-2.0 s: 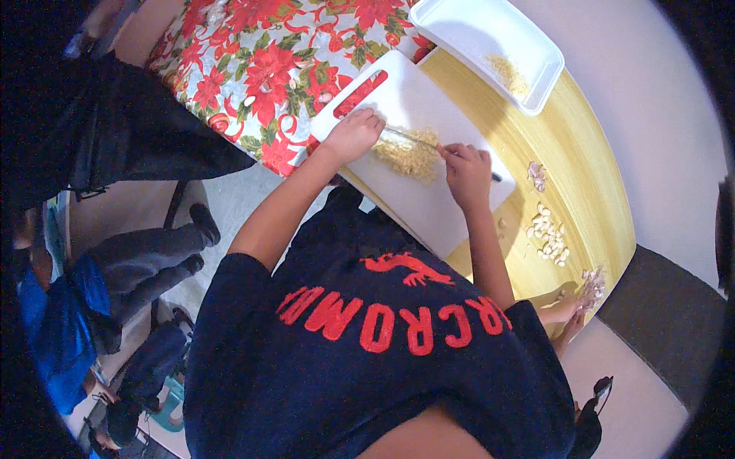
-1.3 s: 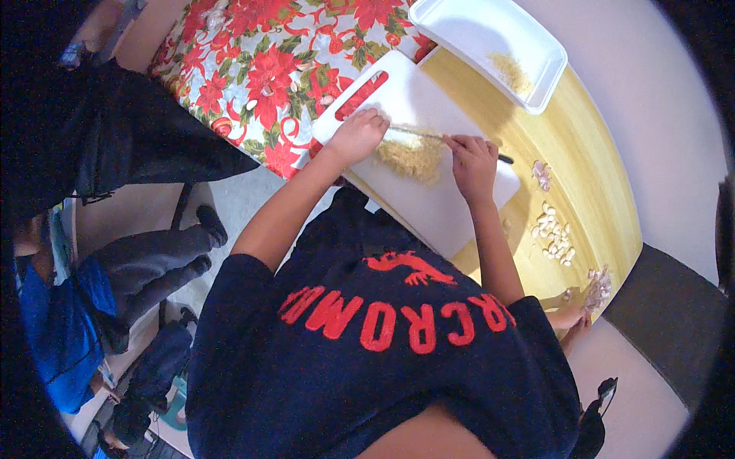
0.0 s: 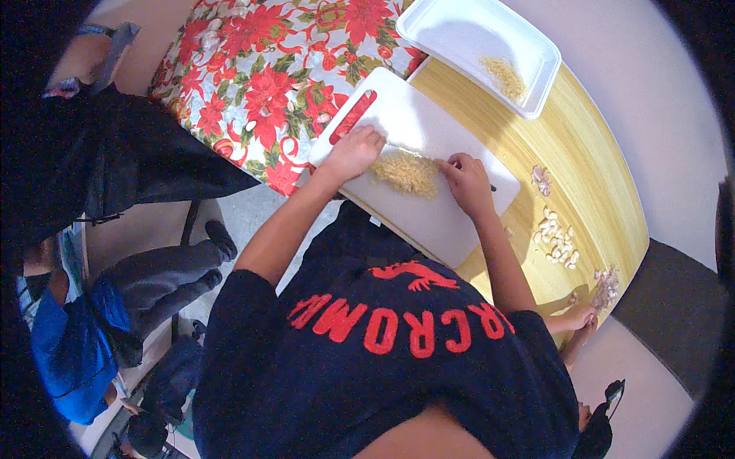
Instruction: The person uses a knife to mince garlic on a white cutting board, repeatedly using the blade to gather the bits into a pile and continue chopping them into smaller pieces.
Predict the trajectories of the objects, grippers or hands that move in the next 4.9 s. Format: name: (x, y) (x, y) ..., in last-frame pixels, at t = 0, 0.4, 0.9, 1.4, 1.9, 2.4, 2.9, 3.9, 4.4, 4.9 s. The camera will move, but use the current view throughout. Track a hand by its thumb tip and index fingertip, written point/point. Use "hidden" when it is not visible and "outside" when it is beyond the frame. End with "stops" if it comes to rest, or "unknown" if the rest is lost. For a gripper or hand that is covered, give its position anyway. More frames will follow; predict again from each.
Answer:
black-handled kitchen knife: (432, 160) (426, 131) (410, 108) (375, 190) (411, 187) (442, 173) (442, 162) (426, 154) (428, 144) (428, 130)
left hand: (372, 145)/(376, 138) (362, 153)/(364, 148) (349, 133)/(350, 128) (331, 157)/(337, 148) (362, 154)/(367, 145) (376, 185)/(382, 172) (379, 188)/(383, 175) (365, 182)/(367, 170) (378, 182)/(380, 170) (381, 181)/(382, 170)
right hand: (449, 171)/(441, 162) (441, 137)/(430, 131) (422, 111)/(410, 108) (381, 209)/(382, 198) (420, 203)/(418, 188) (455, 181)/(451, 174) (458, 167)/(450, 163) (444, 154)/(432, 153) (444, 142)/(434, 140) (443, 127)/(434, 129)

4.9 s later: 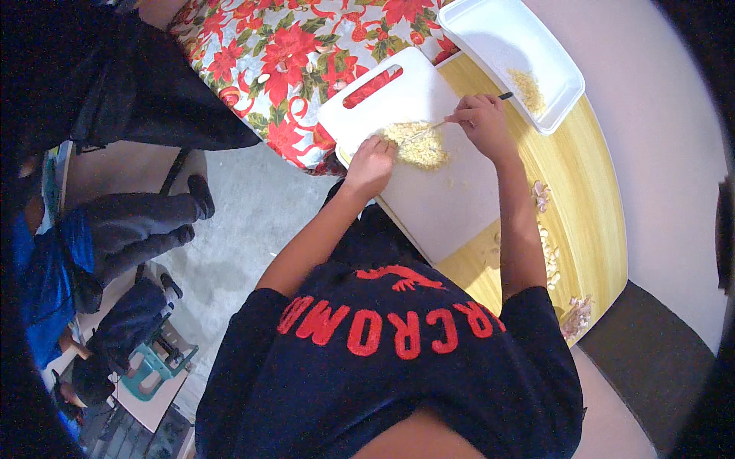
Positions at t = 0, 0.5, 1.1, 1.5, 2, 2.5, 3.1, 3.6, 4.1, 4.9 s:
black-handled kitchen knife: (442, 123) (429, 131) (435, 124) (447, 132) (438, 140) (448, 177) (453, 167) (461, 155) (458, 137) (448, 157)
left hand: (384, 162)/(387, 151) (368, 167)/(371, 158) (374, 150)/(377, 145) (383, 148)/(385, 143) (368, 142)/(372, 136) (390, 144)/(393, 140) (391, 137)/(398, 130) (391, 134)/(396, 130) (383, 129)/(387, 126) (383, 130)/(386, 126)
right hand: (459, 123)/(449, 123) (447, 136)/(434, 136) (453, 126)/(442, 124) (464, 137)/(454, 132) (452, 151)/(441, 141) (470, 195)/(457, 178) (469, 190)/(461, 171) (481, 174)/(469, 155) (482, 150)/(469, 139) (467, 169)/(458, 156)

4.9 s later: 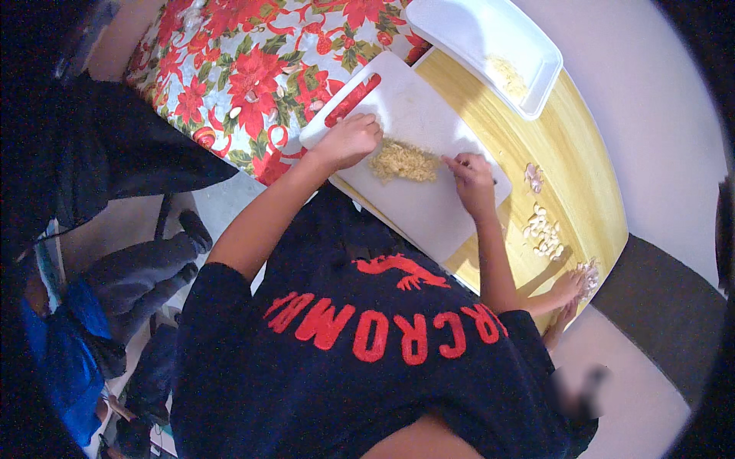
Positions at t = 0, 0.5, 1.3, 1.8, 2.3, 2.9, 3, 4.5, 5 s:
black-handled kitchen knife: (438, 157) (436, 165) (418, 185) (416, 218) (442, 206) (414, 201) (417, 200) (442, 190) (439, 190)
left hand: (367, 142)/(370, 137) (369, 134)/(380, 124) (402, 217)/(426, 186) (402, 175)/(415, 136) (409, 212)/(430, 169) (388, 152)/(386, 149) (387, 151)/(385, 148) (384, 156)/(381, 151) (378, 149)/(388, 137)
right hand: (459, 165)/(447, 155) (449, 184)/(441, 169) (416, 201)/(421, 188) (419, 240)/(422, 226) (442, 231)/(441, 212) (408, 225)/(417, 209) (410, 224)/(419, 209) (451, 218)/(450, 201) (449, 212)/(449, 196)

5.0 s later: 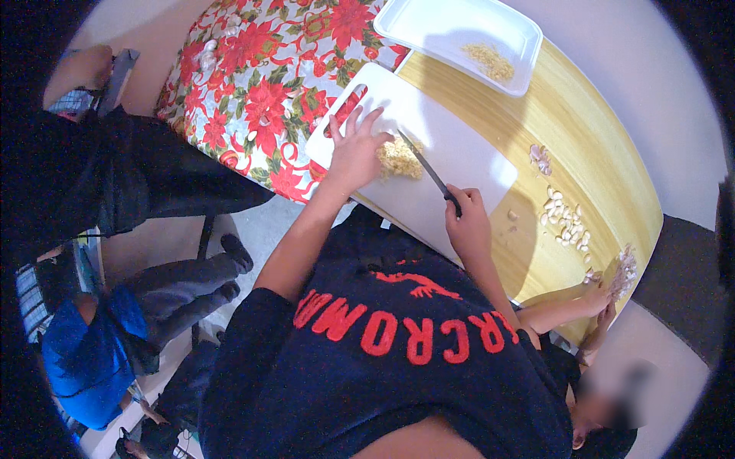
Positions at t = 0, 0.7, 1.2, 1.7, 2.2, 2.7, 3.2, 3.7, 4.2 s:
black-handled kitchen knife: (439, 184) (411, 194) (415, 169) (419, 162) (427, 161) (427, 151) (431, 142) (431, 134) (427, 131)
left hand: (374, 150)/(383, 139) (356, 170)/(362, 160) (363, 165)/(362, 162) (370, 163)/(369, 159) stops
right hand: (451, 203)/(450, 188) (428, 209)/(418, 193) (439, 184)/(424, 173) (448, 177)/(431, 166) (454, 169)/(435, 159) (454, 158)/(435, 150) (454, 143)/(438, 138) (451, 132)/(437, 128) (447, 130)/(433, 125)

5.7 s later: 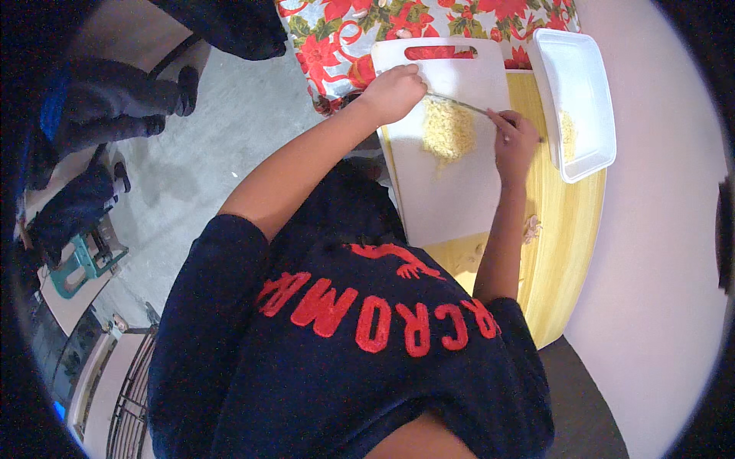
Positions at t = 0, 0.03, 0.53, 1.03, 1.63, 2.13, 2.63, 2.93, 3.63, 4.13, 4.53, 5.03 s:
black-handled kitchen knife: (482, 111) (478, 116) (468, 133) (477, 138) (479, 151) (477, 146) (469, 140) (466, 146) (450, 162) (448, 155) (435, 152) (445, 165)
left hand: (407, 95)/(408, 95) (407, 95)/(408, 94) (408, 97)/(409, 95) (416, 102)/(417, 100) (428, 93)/(427, 92) (438, 86)/(435, 86) (433, 87)/(434, 87) (435, 92)/(436, 92) (433, 97)/(431, 96) (441, 98)/(439, 93) (446, 81)/(447, 79) (442, 81)/(454, 82)
right hand: (498, 128)/(489, 113) (494, 129)/(486, 114) (480, 155)/(474, 135) (487, 166)/(481, 145) (492, 174)/(486, 150) (482, 173)/(480, 152) (477, 173)/(474, 146) (471, 180)/(470, 153) (448, 188)/(451, 163) (441, 191)/(449, 166) (422, 186)/(433, 163) (446, 198)/(457, 174)

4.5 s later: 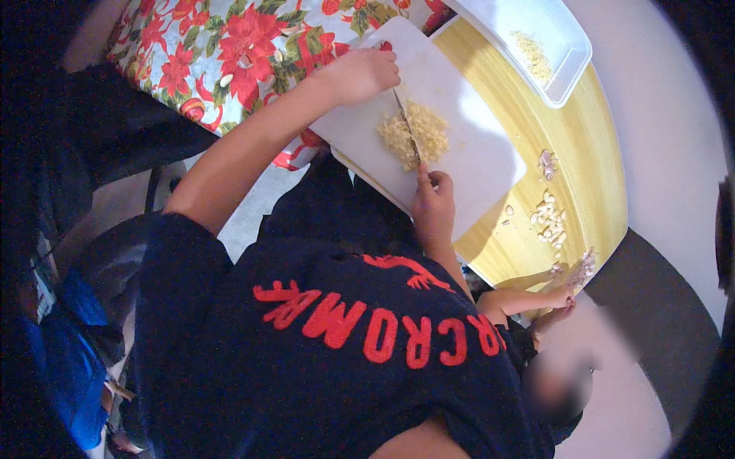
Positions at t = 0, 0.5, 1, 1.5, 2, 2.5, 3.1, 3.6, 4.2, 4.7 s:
black-handled kitchen knife: (418, 156) (436, 154) (439, 165) (441, 181) (437, 147) (454, 141) (432, 173) (455, 181) (458, 192) (471, 203)
left hand: (383, 85)/(384, 82) (380, 89)/(392, 80) (382, 93)/(395, 83) (379, 97)/(390, 84) (366, 107)/(376, 91) (359, 62)/(362, 49) (414, 194)/(441, 155) (420, 186)/(440, 131) (399, 163)/(412, 125) (392, 125)/(392, 120)
right hand: (426, 189)/(423, 164) (454, 182)/(450, 158) (440, 196)/(444, 171) (423, 206)/(437, 188) (431, 173)/(441, 151) (468, 168)/(461, 144) (438, 190)/(455, 165) (456, 211)/(459, 192) (471, 225)/(467, 205) (473, 225)/(477, 213)

